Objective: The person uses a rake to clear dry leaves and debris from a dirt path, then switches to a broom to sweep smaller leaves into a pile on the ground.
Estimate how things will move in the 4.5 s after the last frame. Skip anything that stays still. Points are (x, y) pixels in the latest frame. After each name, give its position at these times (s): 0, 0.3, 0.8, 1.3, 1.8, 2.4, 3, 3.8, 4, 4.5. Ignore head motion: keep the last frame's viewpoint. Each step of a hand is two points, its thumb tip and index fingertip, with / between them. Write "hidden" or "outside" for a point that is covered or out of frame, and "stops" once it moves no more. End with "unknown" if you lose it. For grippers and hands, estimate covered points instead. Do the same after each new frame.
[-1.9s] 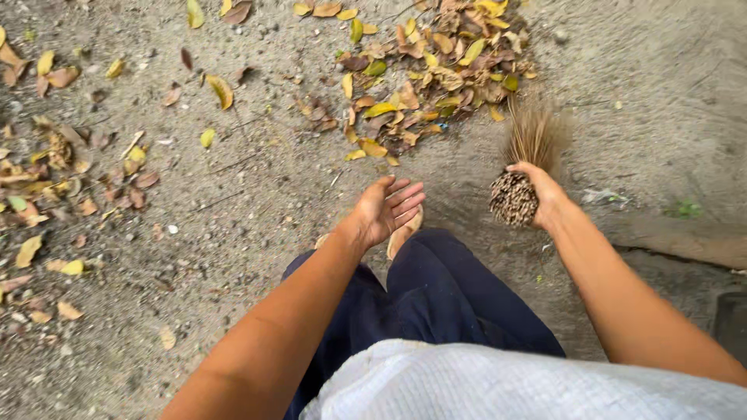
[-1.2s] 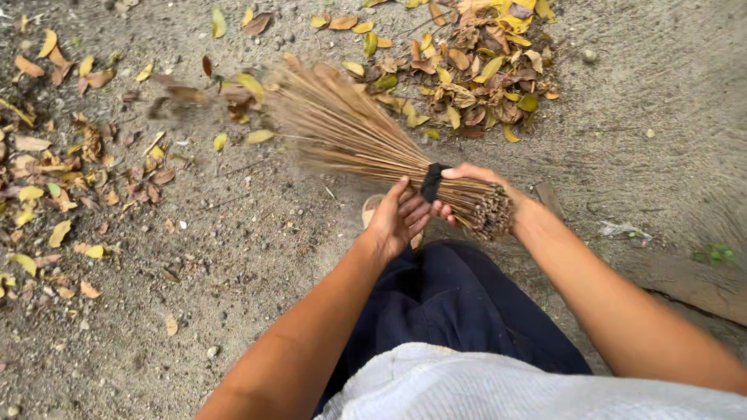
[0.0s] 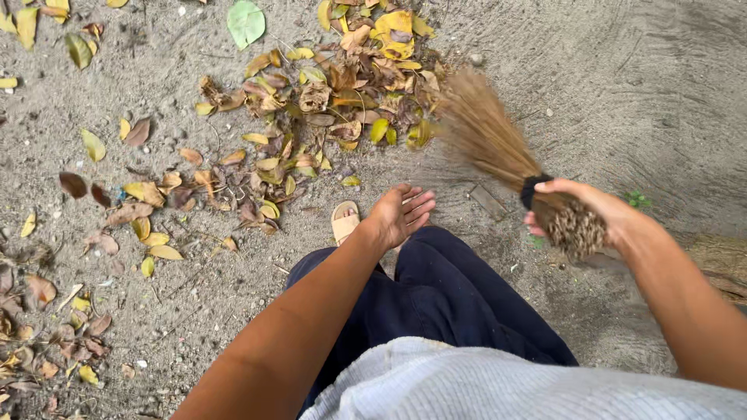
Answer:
stick broom with black band: (519, 169) (528, 129) (578, 90) (407, 100) (560, 7) (385, 27) outside outside outside outside
pile of dry yellow and brown leaves: (333, 99) (333, 99) (378, 47) (339, 59) (314, 43) outside (244, 78) stops
left hand: (408, 188)/(421, 189) (391, 168)/(405, 166) (493, 122)/(502, 126) (409, 123)/(432, 140) (463, 79)/(473, 84) (378, 41)/(410, 68) outside outside outside outside
right hand: (544, 191)/(535, 206) (536, 112)/(529, 127) (637, 100)/(615, 119) (464, 92)/(464, 113) (566, 12)/(558, 36) (466, 5)/(461, 37) outside outside outside outside

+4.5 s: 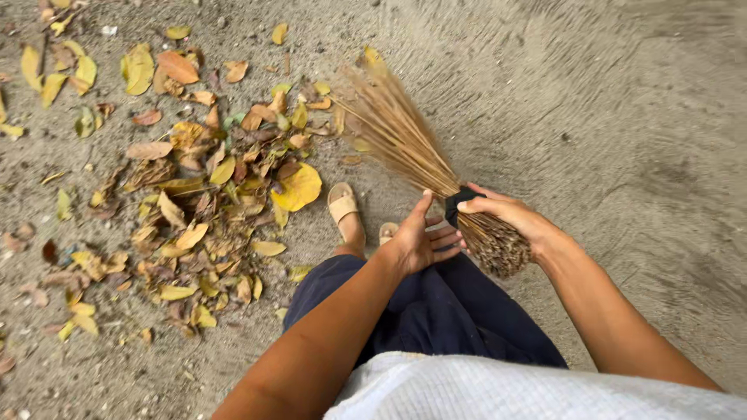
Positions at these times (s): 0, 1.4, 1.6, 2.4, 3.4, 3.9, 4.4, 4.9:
stick broom with black band: (432, 175) (302, 120) (267, 119) (382, 31) (114, 53) outside outside outside
pile of dry yellow and brown leaves: (210, 192) (210, 192) (210, 192) (210, 192) (39, 113) (159, 226) stops
left hand: (426, 195)/(441, 219) (309, 123)/(327, 131) (295, 129)/(323, 137) (348, 62)/(361, 88) (148, 78)/(179, 78) (152, 40)/(174, 35) (98, 84)/(118, 67) (19, 146)/(38, 121)
right hand: (466, 205)/(464, 192) (302, 118)/(310, 136) (312, 115)/(304, 118) (382, 37)/(393, 50) (147, 49)/(153, 59) outside outside outside

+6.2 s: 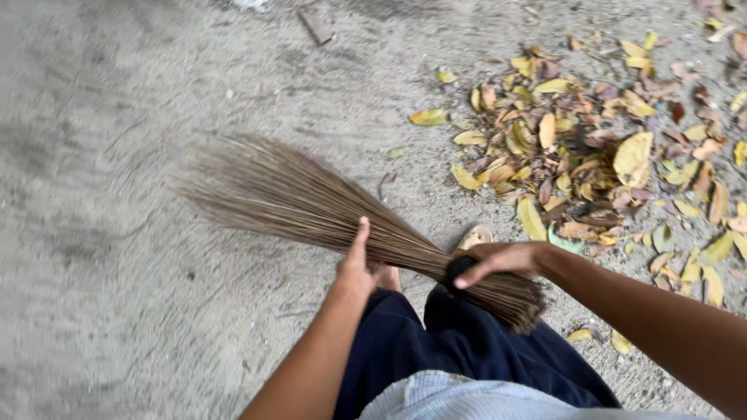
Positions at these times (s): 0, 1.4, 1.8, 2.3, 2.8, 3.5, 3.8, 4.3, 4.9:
stick broom with black band: (373, 237) (398, 157) (445, 158) (530, 174) (689, 129) (610, 98) (461, 65) (599, 17) (509, 25)
pile of dry yellow and brown leaves: (572, 152) (572, 152) (572, 152) (572, 152) outside (741, 31) (679, 7) (683, 67) (718, 74)
left hand: (365, 223)/(367, 236) (379, 210)/(391, 208) (376, 215)/(390, 213) (448, 203)/(458, 206) (536, 172)/(545, 183) (472, 135)/(484, 143) (418, 96)/(433, 114) (412, 72)/(426, 82) (503, 26)/(497, 51)
right hand: (462, 285)/(454, 274) (396, 144)/(377, 149) (476, 140)/(454, 141) (556, 165)/(545, 173) (640, 173)/(646, 181) (583, 121)/(589, 135) (479, 60)/(467, 75) (618, 9)/(603, 29) (533, 5)/(527, 8)

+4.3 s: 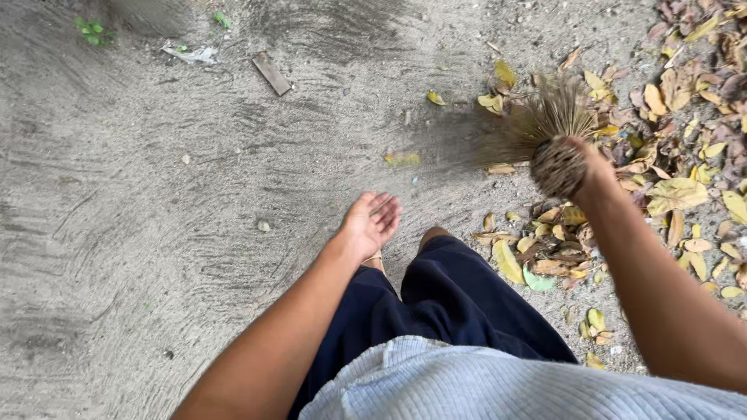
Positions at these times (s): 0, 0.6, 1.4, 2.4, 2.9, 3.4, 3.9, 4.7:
stick broom with black band: (554, 140) (468, 166) (515, 137) (555, 58) (667, 20) outside outside outside
pile of dry yellow and brown leaves: (636, 163) (668, 127) (668, 127) (668, 127) (724, 98) (733, 67) stops
left hand: (374, 193)/(390, 197) (462, 160)/(458, 175) (490, 133)/(502, 158) (526, 76)/(542, 81) (536, 74)/(549, 87) (486, 13)/(499, 20) outside outside
right hand: (572, 139)/(559, 148) (489, 159)/(484, 166) (540, 125)/(530, 138) (560, 51)/(554, 61) (613, 63)/(595, 87) outside outside outside

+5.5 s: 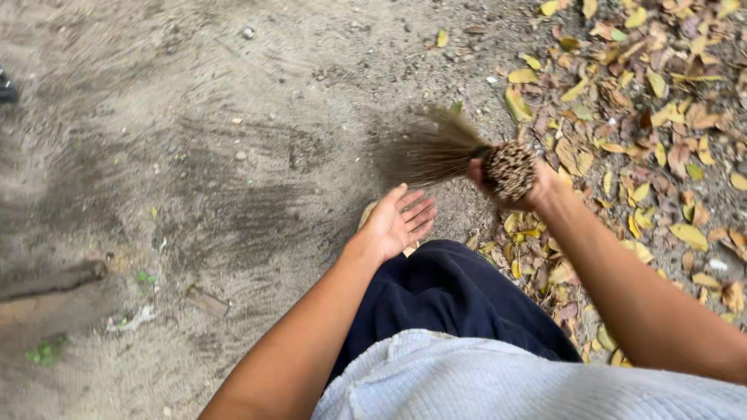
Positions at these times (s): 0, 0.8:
stick broom with black band: (467, 160) (518, 256)
left hand: (403, 187)/(424, 194) (502, 236)/(476, 251)
right hand: (498, 153)/(485, 154) (539, 301)/(514, 284)

